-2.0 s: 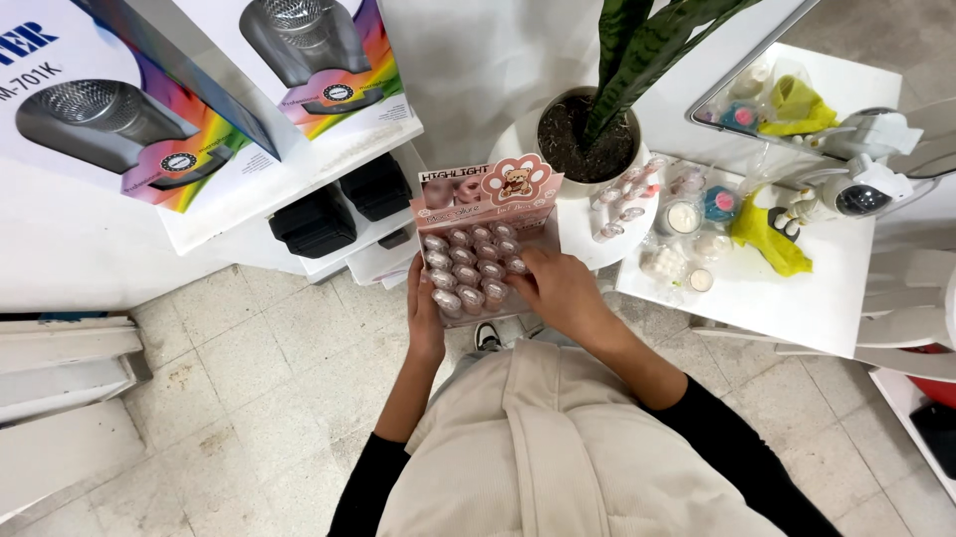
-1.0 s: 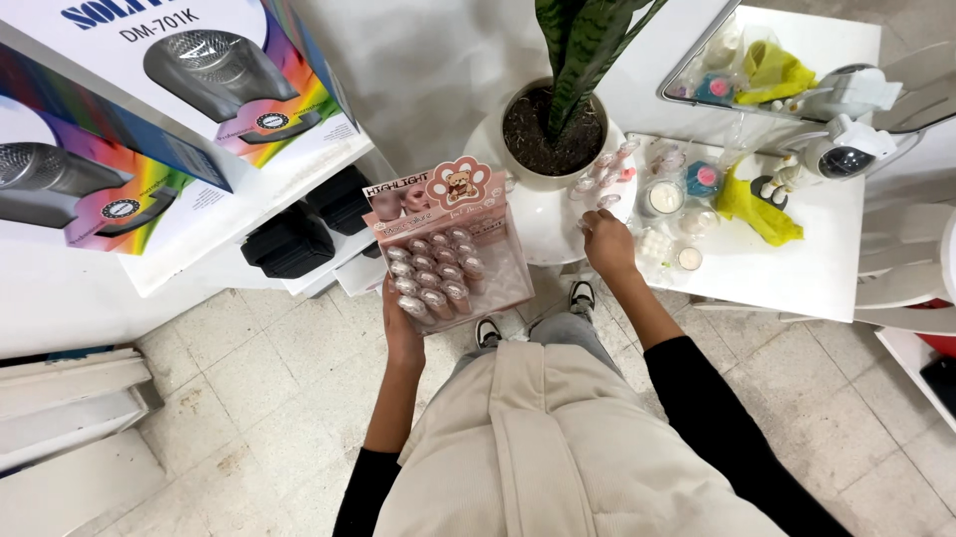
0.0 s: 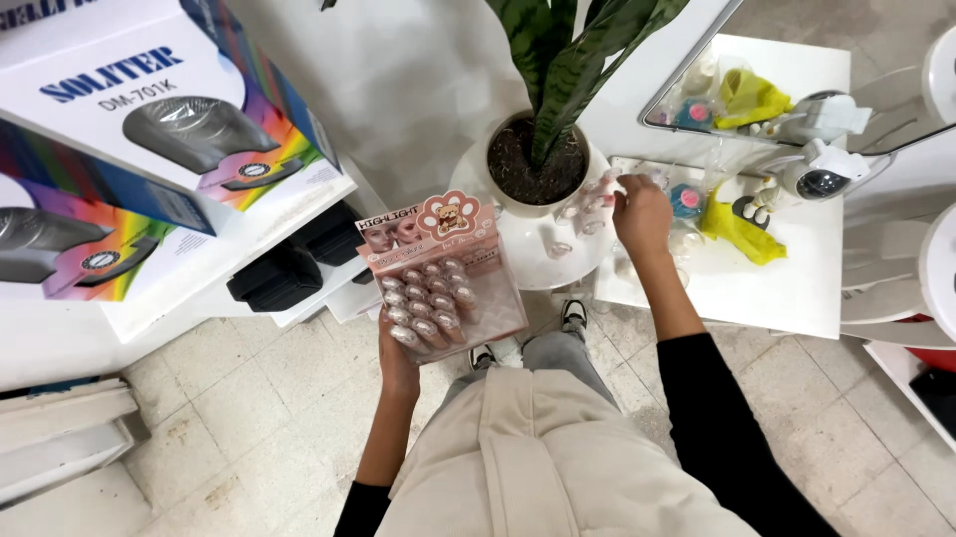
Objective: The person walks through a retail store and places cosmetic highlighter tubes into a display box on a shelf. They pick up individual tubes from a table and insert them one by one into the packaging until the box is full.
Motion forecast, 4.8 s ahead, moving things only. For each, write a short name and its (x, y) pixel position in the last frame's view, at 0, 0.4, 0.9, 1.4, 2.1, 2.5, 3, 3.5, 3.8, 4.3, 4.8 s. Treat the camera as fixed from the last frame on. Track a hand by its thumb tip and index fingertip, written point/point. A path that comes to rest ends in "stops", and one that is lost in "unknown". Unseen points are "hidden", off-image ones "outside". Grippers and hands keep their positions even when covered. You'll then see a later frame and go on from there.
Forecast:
pink highlighter display box: (442, 280) (455, 286) (465, 281) (463, 273) (463, 275) (450, 278) (441, 290) (451, 284) (455, 277) (451, 281) (448, 282)
clear-capped highlighter tube: (465, 297) (477, 304) (487, 298) (489, 293) hidden hidden hidden hidden hidden hidden hidden
clear-capped highlighter tube: (611, 185) (607, 176) (644, 181) (510, 325) (490, 325) (479, 313) (472, 327) (482, 323) (487, 318) (490, 323) (481, 326)
clear-capped highlighter tube: hidden hidden hidden hidden hidden (591, 232) (603, 210) (611, 235) (577, 275) (502, 320) (503, 318)
left hand: (384, 314)/(398, 293) (399, 316)/(412, 295) (407, 311)/(421, 289) (403, 311)/(411, 282) (397, 312)/(403, 286) (388, 317)/(403, 294) (387, 328)/(399, 305) (392, 321)/(404, 296) (391, 318)/(401, 291) (386, 320)/(395, 290) (383, 322)/(393, 291)
right hand: (613, 198)/(615, 182) (610, 178)/(607, 165) (683, 187)/(680, 184) (519, 328)/(519, 302) (494, 337)/(496, 318) (589, 244)/(590, 232) (617, 212)/(602, 201) (608, 237)/(617, 227) (622, 263)/(628, 240) (501, 327)/(499, 300) (587, 243)/(585, 221)

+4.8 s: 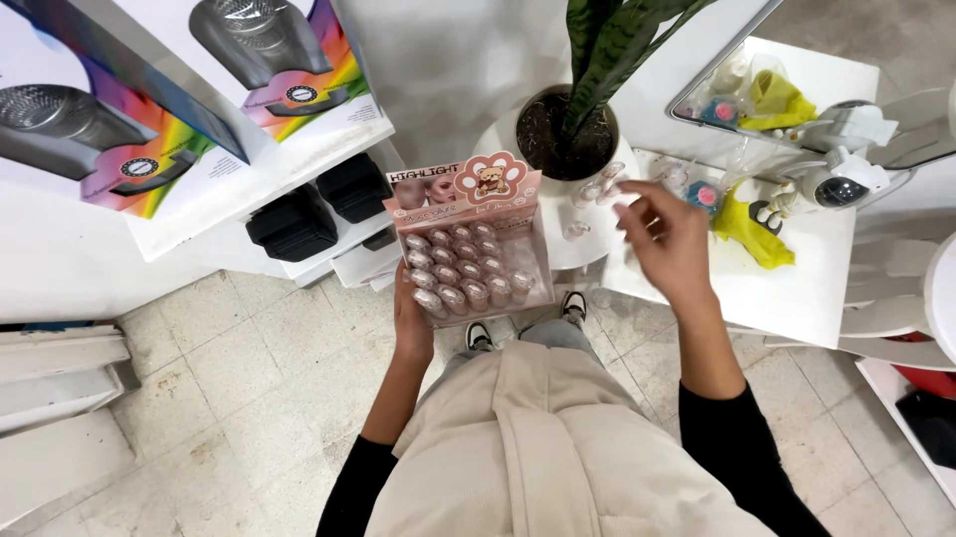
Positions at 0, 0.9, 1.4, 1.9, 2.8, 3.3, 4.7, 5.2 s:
pink highlighter display box: (471, 243) (465, 245) (477, 245) (479, 253) (432, 265) (437, 262) (453, 265) (456, 261)
clear-capped highlighter tube: (521, 283) (511, 281) (521, 293) (526, 302) (484, 304) (487, 298) (504, 311) (507, 308)
clear-capped highlighter tube: (592, 192) (619, 189) (546, 264) (523, 277) (477, 284) (480, 279) (500, 291) (502, 286)
clear-capped highlighter tube: hidden hidden hidden hidden (524, 182) (511, 190) (502, 258) (493, 265)
left hand: (403, 274)/(414, 247) (403, 279)/(417, 260) (414, 272)/(425, 247) (411, 274)/(424, 249) (371, 297)/(390, 275) (378, 294)/(396, 272) (389, 291)/(401, 264) (390, 288)/(406, 261)
right hand: (618, 210)/(618, 188) (622, 194)/(624, 187) (553, 271)/(553, 242) (526, 281)/(516, 261) (523, 207)/(512, 185) (515, 209)/(506, 197) (504, 265)/(519, 266) (514, 275)/(498, 252)

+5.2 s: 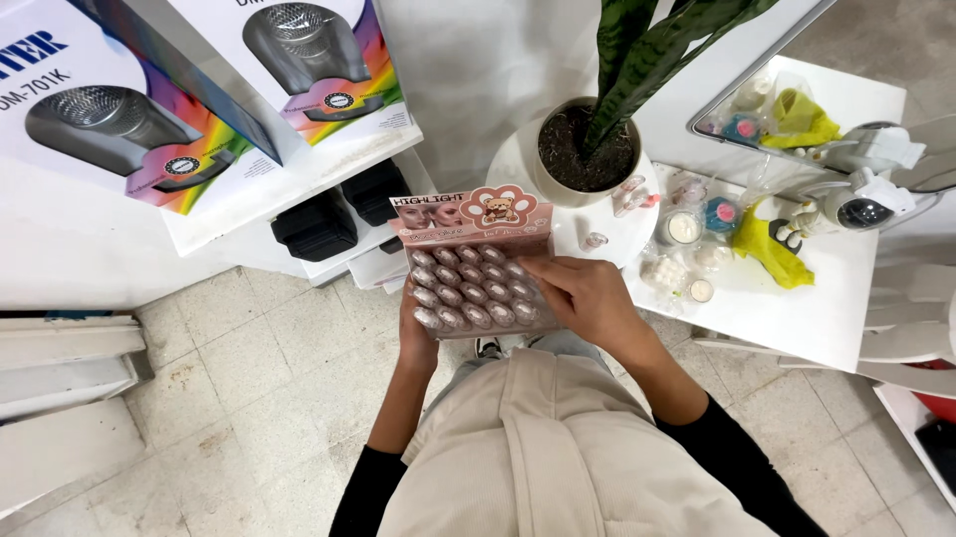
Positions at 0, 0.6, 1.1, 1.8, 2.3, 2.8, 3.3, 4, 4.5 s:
pink highlighter display box: (475, 264) (468, 254) (471, 253) (469, 250) (472, 242) (465, 246) (472, 258) (478, 268) (480, 280)
clear-capped highlighter tube: (593, 240) (593, 240) (593, 240) (590, 231) (553, 278) (540, 282) (540, 299) (543, 312) (544, 338)
clear-capped highlighter tube: (524, 313) (519, 303) (517, 293) (514, 287) (520, 281) hidden hidden hidden hidden
clear-capped highlighter tube: (520, 291) (513, 278) (513, 271) hidden hidden hidden hidden hidden hidden
clear-capped highlighter tube: (515, 268) (510, 255) (507, 253) (503, 247) (509, 241) hidden hidden hidden hidden
clear-capped highlighter tube: hidden hidden hidden hidden (629, 198) (629, 198) (647, 194) (618, 235) (558, 297)
right hand: (536, 279)/(521, 256) (544, 279)/(515, 248) (618, 218)/(610, 188) (606, 222)/(609, 212) (560, 284)/(553, 253) (541, 292)/(530, 245) (663, 201)/(673, 177) (633, 242)/(640, 219) (561, 316)/(557, 285)

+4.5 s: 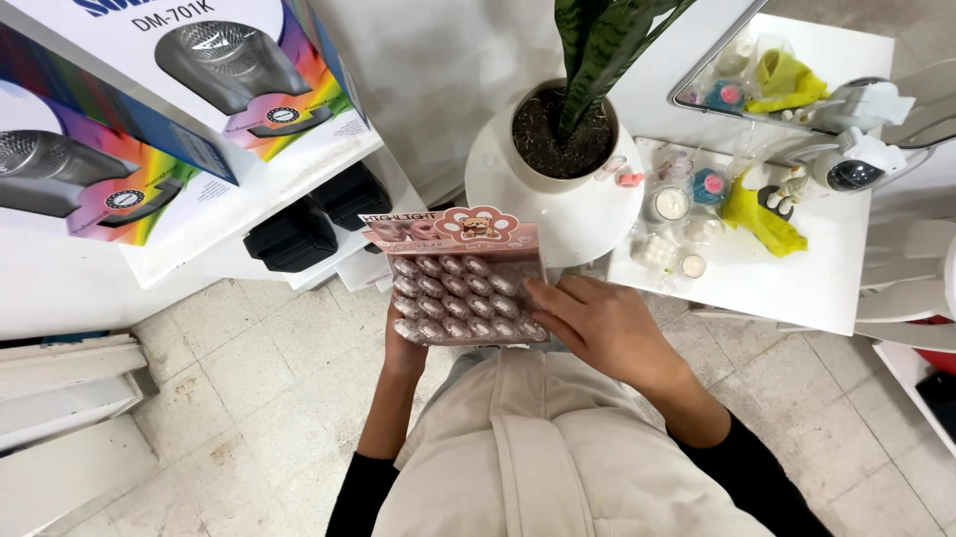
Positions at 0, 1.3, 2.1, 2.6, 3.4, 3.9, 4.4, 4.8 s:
pink highlighter display box: (463, 277) (468, 275) (457, 277) (467, 281) (488, 272) (659, 244) outside outside
clear-capped highlighter tube: (533, 331) (540, 322) (527, 324) (537, 330) (556, 324) (714, 332) outside outside
clear-capped highlighter tube: (530, 303) (539, 302) (523, 301) (535, 308) (556, 302) hidden hidden hidden
clear-capped highlighter tube: (612, 166) (633, 168) (619, 220) (542, 279) (555, 281) hidden hidden hidden
left hand: (401, 292)/(417, 268) (402, 294)/(420, 270) (405, 302)/(411, 277) (404, 295)/(414, 269) (418, 287)/(429, 256) (564, 226)/(585, 211) outside outside
right hand: (540, 317)/(533, 285) (638, 170)/(634, 157) (631, 219)/(643, 211) (555, 297)/(540, 261) (587, 295)/(554, 238) (680, 371)/(768, 267) outside outside

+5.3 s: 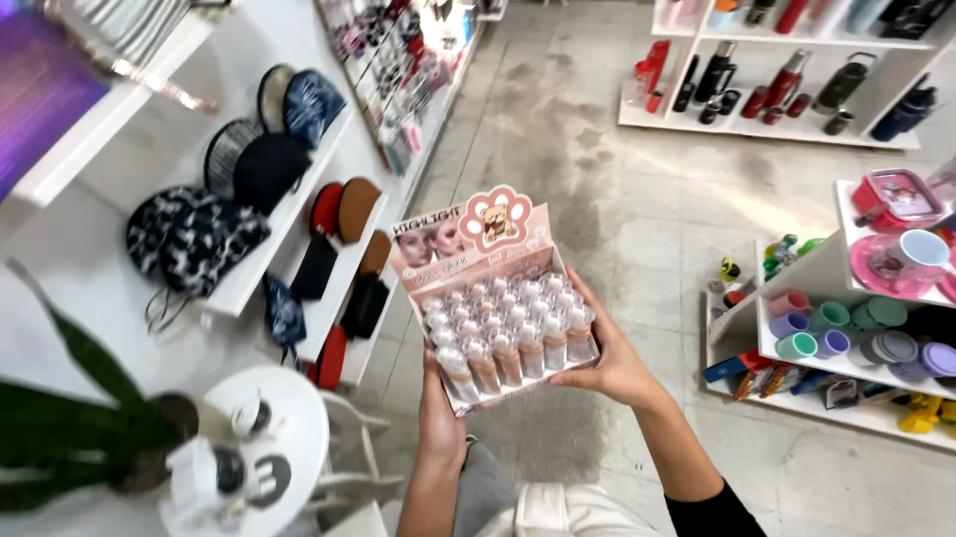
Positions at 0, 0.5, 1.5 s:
pink highlighter display box: (493, 303) (482, 167) outside
clear-capped highlighter tube: (580, 333) (537, 213) (574, 2)
left hand: (426, 361)/(444, 332) (417, 195)/(436, 182) outside
right hand: (545, 387)/(568, 273) (494, 229)/(549, 154) outside

